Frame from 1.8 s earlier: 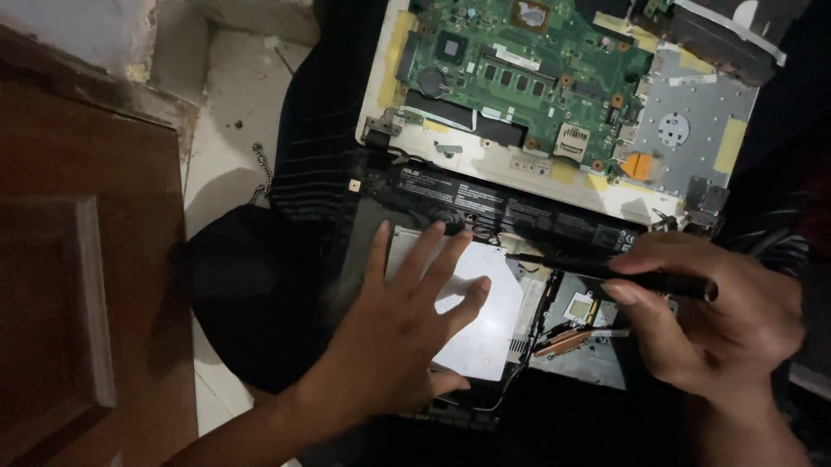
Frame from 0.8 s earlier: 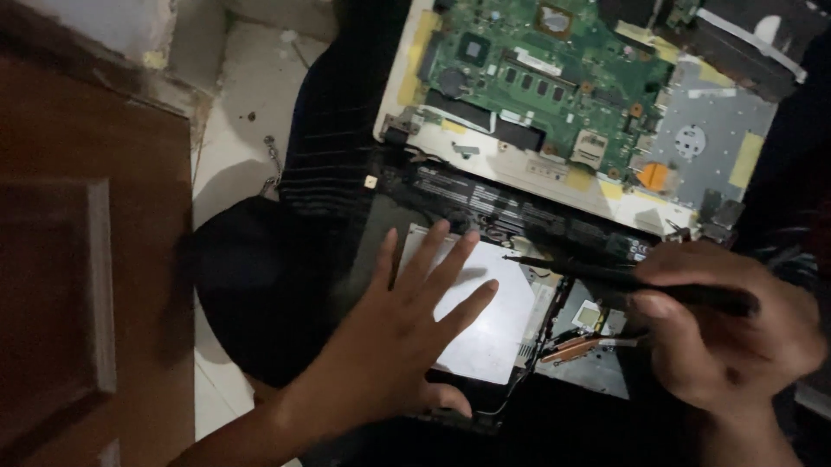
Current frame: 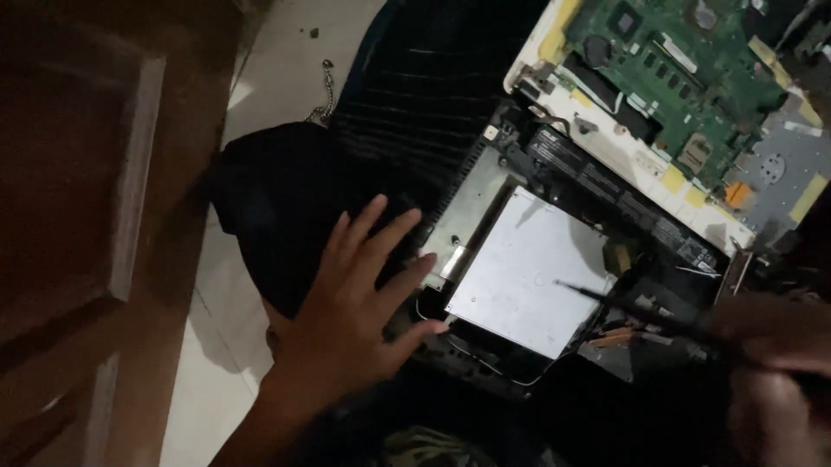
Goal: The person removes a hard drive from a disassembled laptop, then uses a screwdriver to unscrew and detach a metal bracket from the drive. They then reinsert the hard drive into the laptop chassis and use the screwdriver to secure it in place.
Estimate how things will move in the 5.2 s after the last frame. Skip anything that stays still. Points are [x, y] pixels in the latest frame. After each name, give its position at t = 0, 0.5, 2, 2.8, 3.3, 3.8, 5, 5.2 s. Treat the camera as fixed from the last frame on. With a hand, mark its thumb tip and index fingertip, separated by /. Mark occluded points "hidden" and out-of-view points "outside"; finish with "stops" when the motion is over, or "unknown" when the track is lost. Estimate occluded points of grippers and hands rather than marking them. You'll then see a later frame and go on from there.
black precision screwdriver: [675, 327] [522, 381] [510, 370] [498, 363] [495, 363] [489, 360] [480, 353] [486, 371]
left hand: [448, 322]/[439, 260] [470, 328]/[444, 287] [463, 317]/[439, 299] [452, 316]/[434, 311] [450, 311]/[435, 310] [450, 311]/[431, 313] [452, 308]/[437, 312] [451, 311]/[442, 314]
right hand: [764, 366]/[767, 349] [531, 414]/[530, 402] [497, 403]/[520, 383] [489, 427]/[507, 379] [486, 414]/[511, 380] [473, 431]/[494, 374] [459, 381]/[486, 385] [447, 395]/[508, 400]

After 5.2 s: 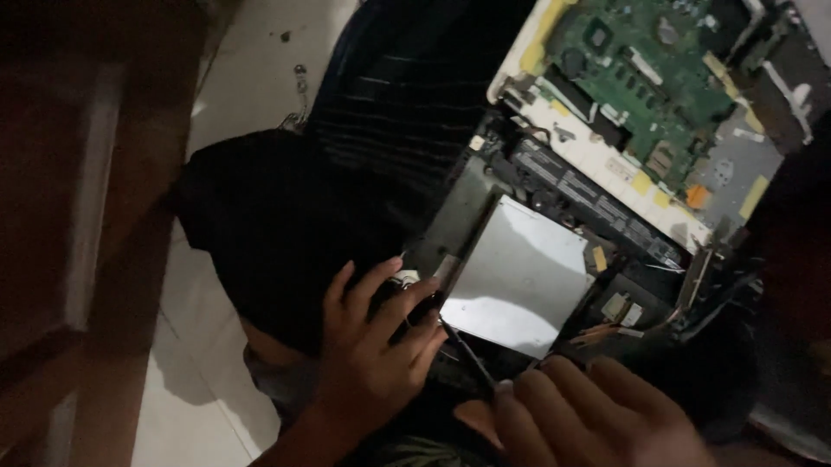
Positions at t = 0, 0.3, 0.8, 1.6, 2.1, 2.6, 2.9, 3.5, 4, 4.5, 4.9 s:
black precision screwdriver: [490, 383] [497, 373] [506, 369] [490, 366] [497, 371] [505, 375] [505, 377] [561, 386] [553, 384] [545, 382] [542, 382]
left hand: [445, 322]/[437, 325] [449, 320]/[440, 328] [449, 321]/[447, 325] [450, 328]/[429, 325] [447, 331]/[419, 320] [447, 335]/[419, 324] [447, 341]/[419, 330] [462, 358]/[429, 348] [462, 360]/[436, 346] [464, 352]/[434, 345] [460, 353]/[430, 341]
right hand: [454, 410]/[512, 409] [498, 398]/[509, 396] [496, 402]/[519, 399] [497, 379]/[514, 382] [481, 399]/[508, 369] [494, 429]/[524, 386] [505, 409]/[512, 394] [591, 436]/[603, 395] [568, 409]/[586, 384] [536, 422]/[594, 399] [543, 407]/[583, 384]

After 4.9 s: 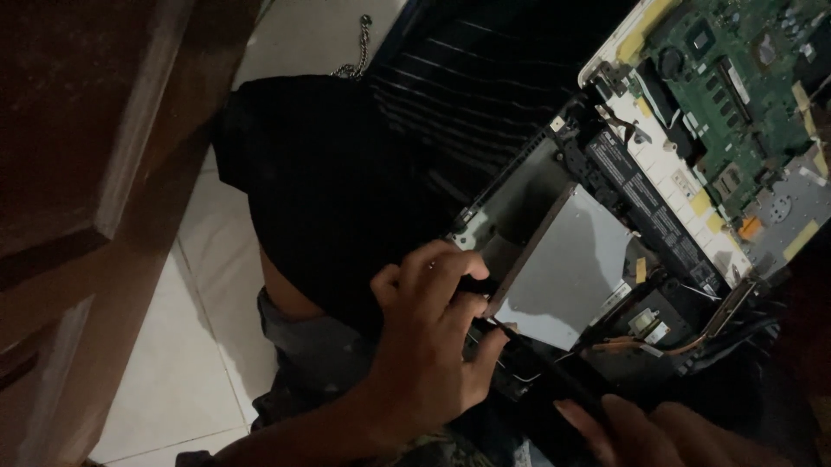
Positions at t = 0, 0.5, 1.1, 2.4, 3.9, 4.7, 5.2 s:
black precision screwdriver: [571, 385] [571, 382] [574, 384] [673, 376] [815, 211] outside outside
left hand: [504, 342]/[481, 324] [501, 342]/[483, 323] [501, 341]/[484, 318] [507, 317]/[486, 321] [557, 268]/[551, 257] [720, 182]/[726, 147] [725, 184]/[716, 171]
right hand: [566, 410]/[616, 395] [552, 398]/[598, 397] [556, 421]/[610, 422] [682, 404]/[692, 389] [811, 213]/[824, 204] outside outside

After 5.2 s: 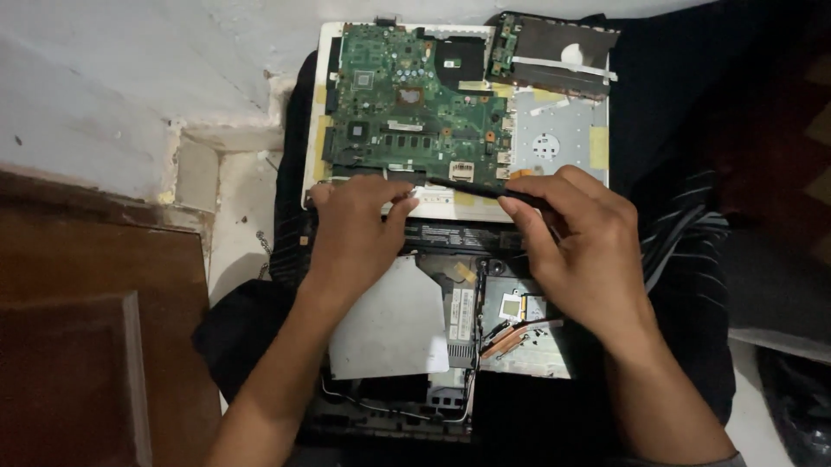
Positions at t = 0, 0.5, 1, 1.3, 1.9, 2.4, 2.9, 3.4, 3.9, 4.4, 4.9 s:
black precision screwdriver: [499, 193] [521, 192] [527, 218] [491, 283] [477, 311] [481, 314] [484, 310] [488, 307] [488, 308] [484, 313] [482, 306]
left hand: [415, 202]/[416, 193] [405, 208]/[409, 200] [392, 227]/[395, 213] [362, 309]/[362, 296] [387, 347]/[386, 335] [388, 340]/[391, 336] [398, 333]/[389, 335] [403, 331]/[393, 327] [405, 332]/[392, 328] [406, 334]/[397, 328] [415, 339]/[400, 330]
right hand: [506, 202]/[506, 187] [530, 201]/[528, 183] [534, 223]/[530, 213] [512, 288]/[504, 266] [511, 304]/[488, 280] [518, 305]/[497, 283] [520, 305]/[500, 281] [523, 301]/[502, 279] [523, 301]/[505, 277] [517, 307]/[496, 284] [515, 305]/[496, 279]

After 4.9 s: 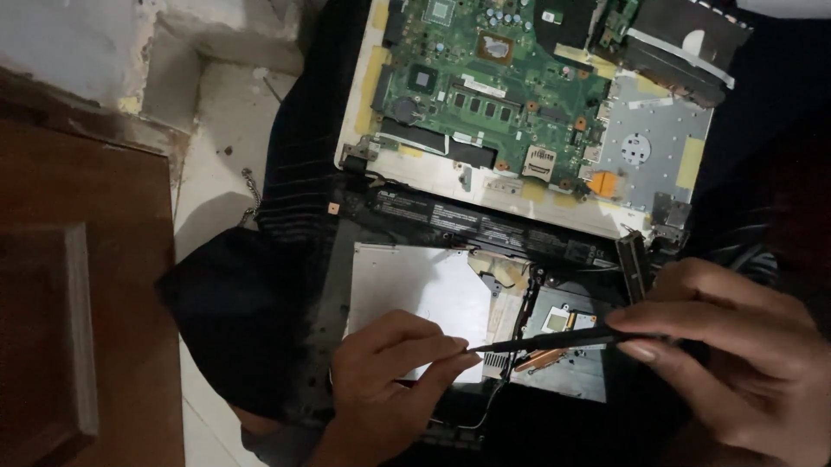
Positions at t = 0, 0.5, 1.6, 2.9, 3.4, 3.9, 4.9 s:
black precision screwdriver: [579, 337] [580, 340] [544, 353] [548, 358] [550, 365] [573, 307] [485, 287]
flat silver laptop drive: [418, 307] [418, 307] [418, 307] [418, 307] [418, 307] [418, 307] [431, 326]
left hand: [479, 356]/[463, 344] [480, 356]/[467, 347] [444, 376]/[422, 380] [445, 382]/[435, 375] [451, 407]/[439, 389] [391, 336]/[354, 292] [383, 317]/[383, 286]
right hand: [624, 344]/[608, 311] [623, 346]/[607, 314] [568, 353]/[566, 337] [574, 352]/[574, 341] [581, 360]/[572, 346] [607, 300]/[595, 312] [526, 284]/[506, 306]

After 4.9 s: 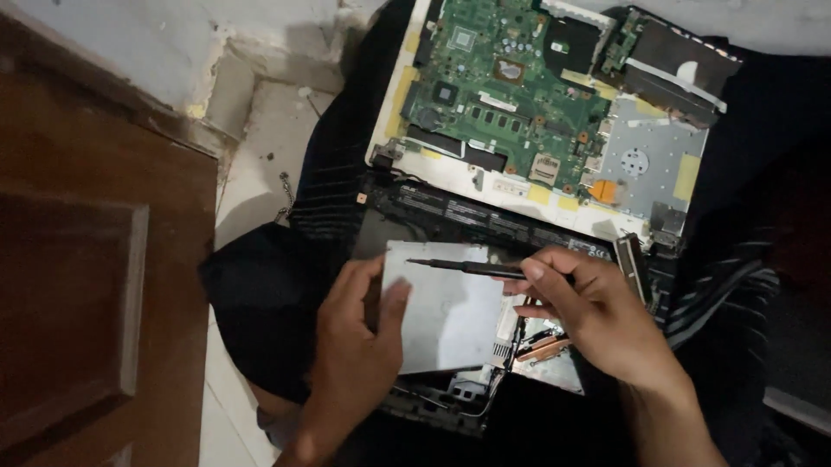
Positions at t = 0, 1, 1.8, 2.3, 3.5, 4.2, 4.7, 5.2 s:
black precision screwdriver: [491, 270] [520, 255] [529, 263] [567, 238] [625, 231] [636, 306] [621, 274] [562, 256]
flat silver laptop drive: [441, 307] [439, 276] [445, 278] [454, 283] [461, 312] [466, 333] [459, 335] [469, 349]
left hand: [399, 284]/[401, 261] [405, 258]/[396, 230] [417, 264]/[382, 213] [415, 266]/[411, 230] [423, 321]/[382, 276] [377, 341]/[394, 309] [423, 418]/[451, 374] [347, 409]/[478, 242]
right hand: [527, 267]/[509, 290] [570, 253]/[550, 282] [573, 260]/[556, 291] [621, 249]/[569, 268] [548, 324]/[565, 296] [555, 313]/[578, 326] [546, 300]/[522, 272] [555, 284]/[538, 276]

